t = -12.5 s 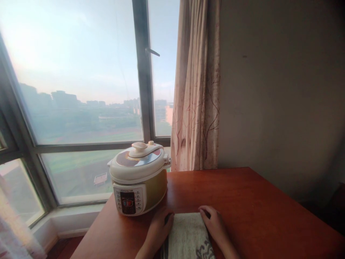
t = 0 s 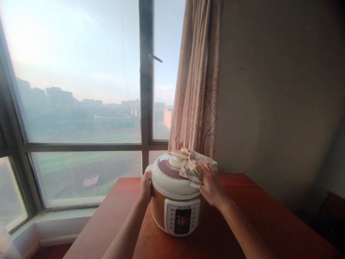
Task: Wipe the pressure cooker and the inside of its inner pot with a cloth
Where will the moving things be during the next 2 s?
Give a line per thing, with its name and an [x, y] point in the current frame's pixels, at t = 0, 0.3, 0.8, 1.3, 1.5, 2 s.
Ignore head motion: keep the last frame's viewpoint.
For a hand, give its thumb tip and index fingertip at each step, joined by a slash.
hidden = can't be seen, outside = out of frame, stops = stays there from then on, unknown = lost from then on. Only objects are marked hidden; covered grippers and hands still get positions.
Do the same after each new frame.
pale patterned cloth: [198, 168] [196, 180] [194, 158] [198, 161] [197, 167] [194, 187]
right hand: [199, 180]/[192, 162] [198, 199]/[187, 174] [195, 162]/[189, 151] [195, 170]/[189, 157] [197, 179]/[186, 162] [199, 210]/[182, 184]

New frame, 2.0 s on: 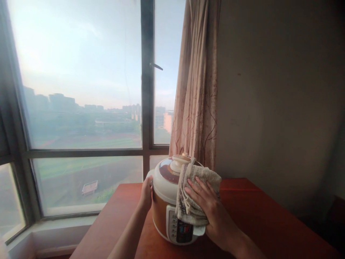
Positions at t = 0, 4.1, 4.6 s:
pale patterned cloth: [196, 193] hidden [185, 154]

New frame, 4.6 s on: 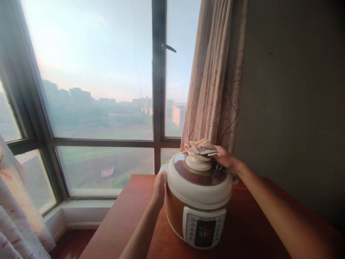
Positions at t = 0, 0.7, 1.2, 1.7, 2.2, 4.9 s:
pale patterned cloth: [202, 148] [223, 189] [216, 161] [218, 173] [220, 201] [178, 166]
left hand: [166, 171]/[170, 174] [166, 170]/[172, 171] [166, 170]/[171, 170] [167, 170]/[172, 173] [166, 170]/[171, 171] [185, 180]/[187, 161]
right hand: [203, 152]/[200, 153] [228, 210]/[214, 177] [218, 166]/[206, 153] [223, 194]/[201, 168] [224, 224]/[206, 192] [213, 150]/[208, 146]

